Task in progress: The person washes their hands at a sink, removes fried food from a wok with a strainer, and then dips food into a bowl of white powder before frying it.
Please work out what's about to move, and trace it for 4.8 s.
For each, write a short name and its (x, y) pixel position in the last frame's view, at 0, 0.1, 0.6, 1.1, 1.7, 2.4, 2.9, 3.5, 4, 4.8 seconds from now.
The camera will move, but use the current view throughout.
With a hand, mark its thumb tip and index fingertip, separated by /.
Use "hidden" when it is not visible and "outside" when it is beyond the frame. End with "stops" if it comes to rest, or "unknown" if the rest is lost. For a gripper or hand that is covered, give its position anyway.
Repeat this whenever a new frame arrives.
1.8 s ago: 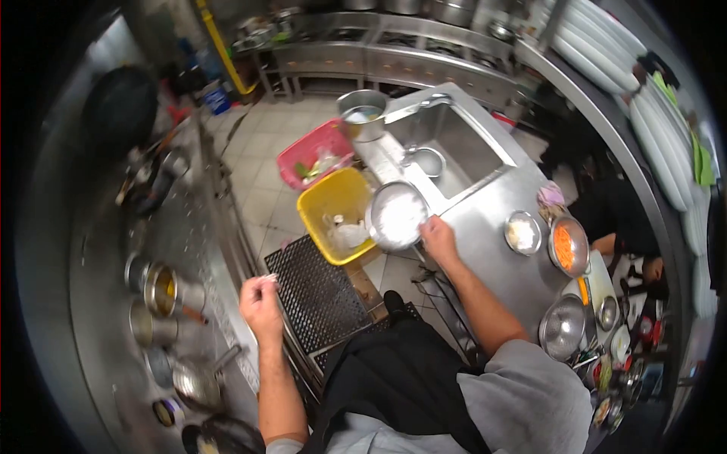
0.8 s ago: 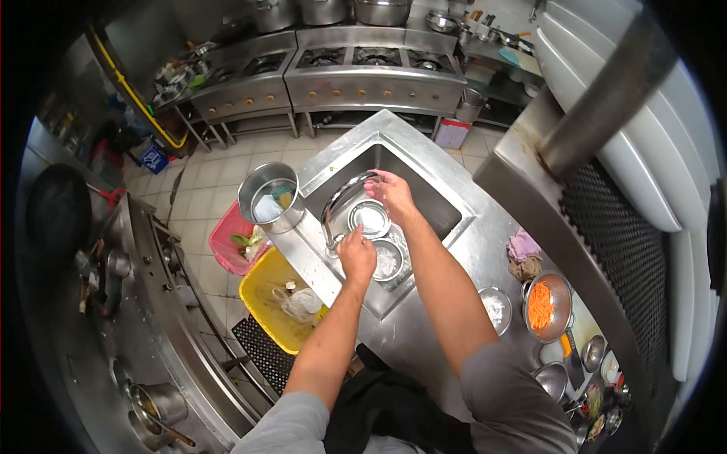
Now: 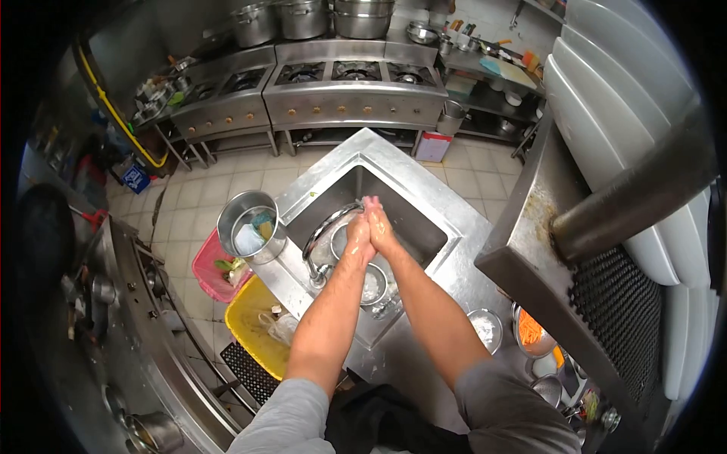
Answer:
ladle with wooden handle: (142, 437) (142, 437) (142, 437) (142, 437) (142, 437) (142, 437) (142, 437) (142, 437) (156, 451) hidden
left hand: (366, 208)/(374, 202) (369, 207)/(375, 199) (368, 218)/(369, 222) (381, 203)/(378, 207) (349, 270)/(351, 278) outside outside outside outside outside
right hand: (364, 213)/(362, 202) (369, 207)/(368, 199) (365, 200)/(363, 206) (371, 211)/(365, 207) (346, 244)/(346, 250) (322, 259)/(322, 256) outside outside outside outside

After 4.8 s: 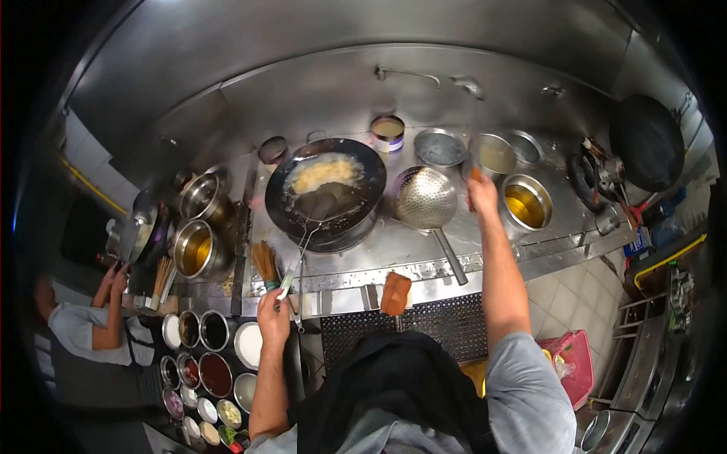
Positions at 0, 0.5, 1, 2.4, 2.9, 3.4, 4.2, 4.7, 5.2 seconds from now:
ladle with wooden handle: (474, 138) (531, 211) (526, 220) stops
wire mesh skimmer: (324, 202) (326, 196) (324, 180) (347, 178) (376, 168) (276, 168) (322, 173) (327, 190) (325, 201)
large perforated steel strainer: (425, 197) (425, 197) (425, 197) (411, 209) (416, 207) (436, 217) (437, 221) (441, 209) (425, 183)
golden-brown fried food: hidden hidden (341, 203) (366, 197) (406, 197) (437, 212) (441, 214) (444, 201) (423, 181)
left hand: (284, 301)/(281, 292) (268, 263)/(272, 253) (249, 232)/(256, 228) (279, 253)/(287, 246) (312, 252)/(317, 242) (259, 256)/(261, 244) (276, 259)/(278, 248) (279, 259)/(282, 242) (312, 315)/(304, 299)
right hand: (470, 183)/(471, 180) (522, 244)/(525, 243) (481, 247)/(491, 238) (429, 289)/(432, 284) (426, 285)/(429, 282) (443, 291)/(445, 289) (450, 298)/(453, 296) (457, 289)/(462, 286) (490, 268)/(489, 247)

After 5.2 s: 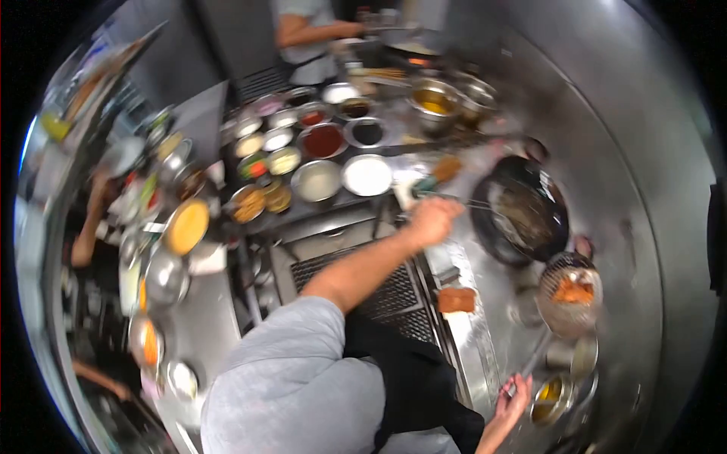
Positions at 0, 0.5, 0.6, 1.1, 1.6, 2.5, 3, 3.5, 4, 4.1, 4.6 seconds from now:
small steel bowl of white coating powder: (182, 379) (182, 379) (182, 379) (182, 379) (183, 382) (347, 269) (463, 272) (482, 277) (497, 294) (500, 299) (516, 313)
large perforated steel strainer: (570, 295) (376, 187) (304, 193) (159, 249) (127, 256) (532, 292) (539, 310) (544, 306) stops
golden-brown fried food: (574, 292) (355, 184) (283, 191) (162, 266) (172, 286) (172, 286) hidden hidden hidden hidden hidden
long metal tongs: (431, 210) (431, 210) (431, 210) (431, 210) (431, 210) (431, 210) (431, 210) (431, 210) (445, 212) (444, 213) (442, 244)
left hand: (445, 223)/(458, 212) (281, 330)/(283, 323) (255, 341)/(255, 334) (206, 412)/(209, 409) (188, 401)/(193, 399) (320, 278)/(320, 284) (442, 258)/(436, 263) (439, 228)/(439, 222) (423, 216)/(432, 197) (417, 217)/(428, 198) (414, 246)/(431, 228)
right hand: (518, 375)/(528, 371) (405, 335)/(403, 313) (352, 325)/(347, 304) (211, 296)/(207, 282) (196, 283)/(184, 265) (475, 378)/(483, 367) (497, 349)/(496, 351) (480, 302)/(479, 301) (488, 319)/(488, 318) (490, 323)/(490, 322) (511, 335)/(508, 337)

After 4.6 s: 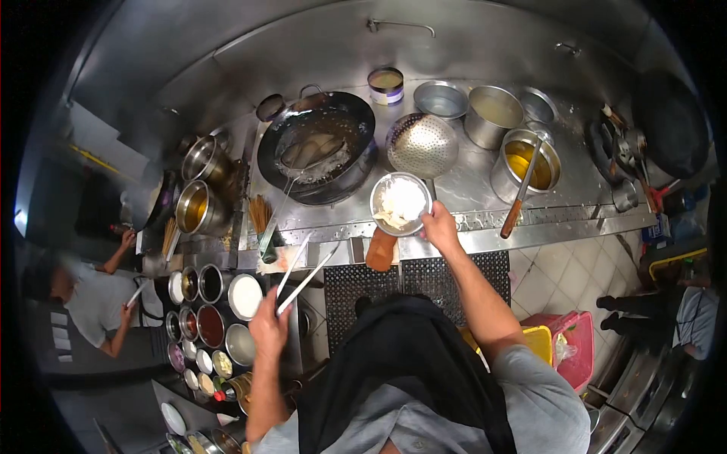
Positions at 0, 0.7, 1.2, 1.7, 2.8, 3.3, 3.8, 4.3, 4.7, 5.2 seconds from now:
small steel bowl of white coating powder: (401, 203) (398, 184) (395, 171) (402, 178) (413, 181) (408, 179) (406, 176) (375, 150) (376, 146) (389, 159)
long metal tongs: (300, 276) (329, 196) (285, 130) (339, 165) (304, 115) (356, 178) (367, 179) (312, 120) (265, 124) (296, 129)
pale powder-coated food piece: hidden (385, 192) (305, 118) (301, 116) hidden hidden hidden hidden hidden hidden
pale powder-coated food piece: hidden hidden hidden (394, 185) (330, 104) (337, 112) (337, 112) hidden hidden hidden
pale powder-coated food piece: hidden hidden hidden hidden hidden hidden (407, 184) (360, 114) (296, 112) hidden
left hand: (290, 310)/(276, 291) (286, 215)/(291, 192) (267, 143)/(265, 131) (306, 176)/(315, 151) (287, 133)/(283, 121) (326, 190)/(326, 164) (336, 187)/(340, 169) (272, 136)/(274, 119) (247, 137)/(244, 126) (265, 148)/(264, 131)
right hand: (425, 214)/(427, 217) (419, 196)/(419, 196) (415, 189)/(415, 190) (424, 192)/(423, 193) (431, 201)/(430, 200) (428, 194)/(427, 194) (424, 194)/(422, 193) (394, 166)/(393, 167) (395, 164)/(395, 164) (409, 176)/(409, 176)

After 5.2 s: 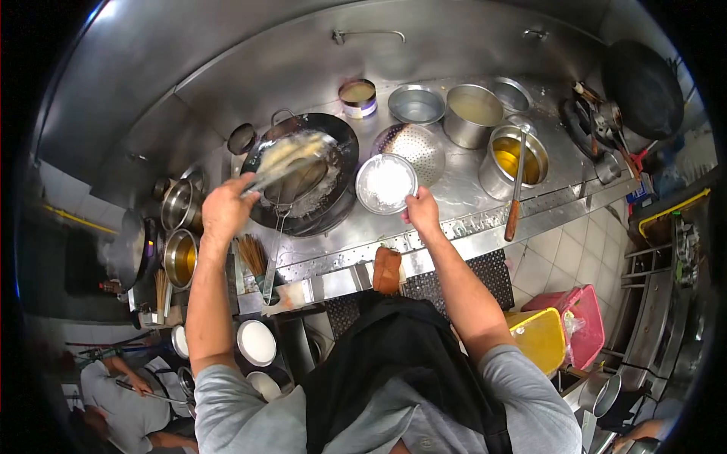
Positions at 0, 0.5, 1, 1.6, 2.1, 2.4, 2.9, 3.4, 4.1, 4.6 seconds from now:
small steel bowl of white coating powder: (386, 184) (383, 189) (417, 224) (538, 395) (540, 437) hidden hidden hidden hidden hidden
long metal tongs: (284, 168) (323, 195) (267, 147) (423, 213) (512, 296) (437, 313) (315, 303) (289, 271) (295, 281) (295, 281)
left hand: (254, 196)/(249, 177) (289, 214)/(291, 193) (252, 166)/(247, 154) (397, 262)/(384, 238) (479, 340)/(471, 339) (449, 338)/(448, 345) (333, 310)/(339, 318) (303, 298)/(292, 290) (267, 289)/(260, 272) (238, 275)/(241, 260)
right hand: (408, 198)/(408, 198) (405, 202)/(405, 202) (435, 244)/(434, 242) (527, 414)/(526, 413) outside (523, 387)/(528, 383) (346, 349)/(351, 349) (408, 324)/(410, 323) (465, 341)/(468, 339) (488, 345)/(491, 344)

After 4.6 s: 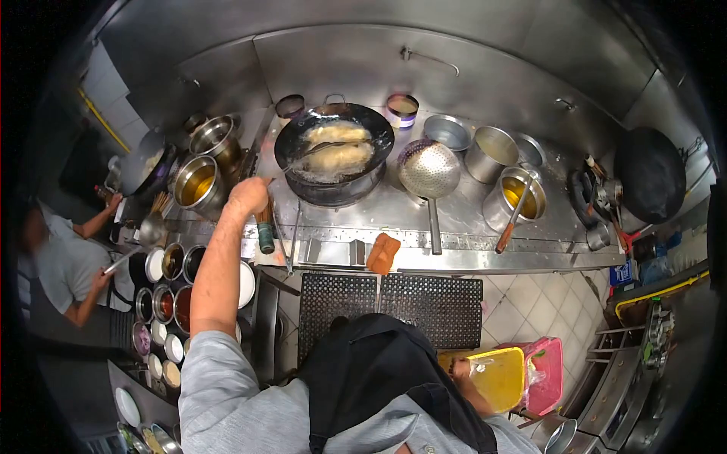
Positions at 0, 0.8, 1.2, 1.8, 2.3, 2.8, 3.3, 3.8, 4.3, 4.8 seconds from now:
left hand: (261, 193)/(268, 183) (275, 215)/(283, 199) (268, 235)/(275, 218) (295, 229)/(296, 217) (297, 359)/(298, 356) (289, 343)/(290, 344) (287, 355)/(288, 359) (290, 350)/(293, 352) (288, 360)/(290, 365) (292, 342)/(295, 344)
right hand: (454, 358)/(456, 358) (435, 350)/(438, 349) (425, 349)/(427, 348) (453, 317)/(454, 318) (479, 290)/(470, 288) unknown

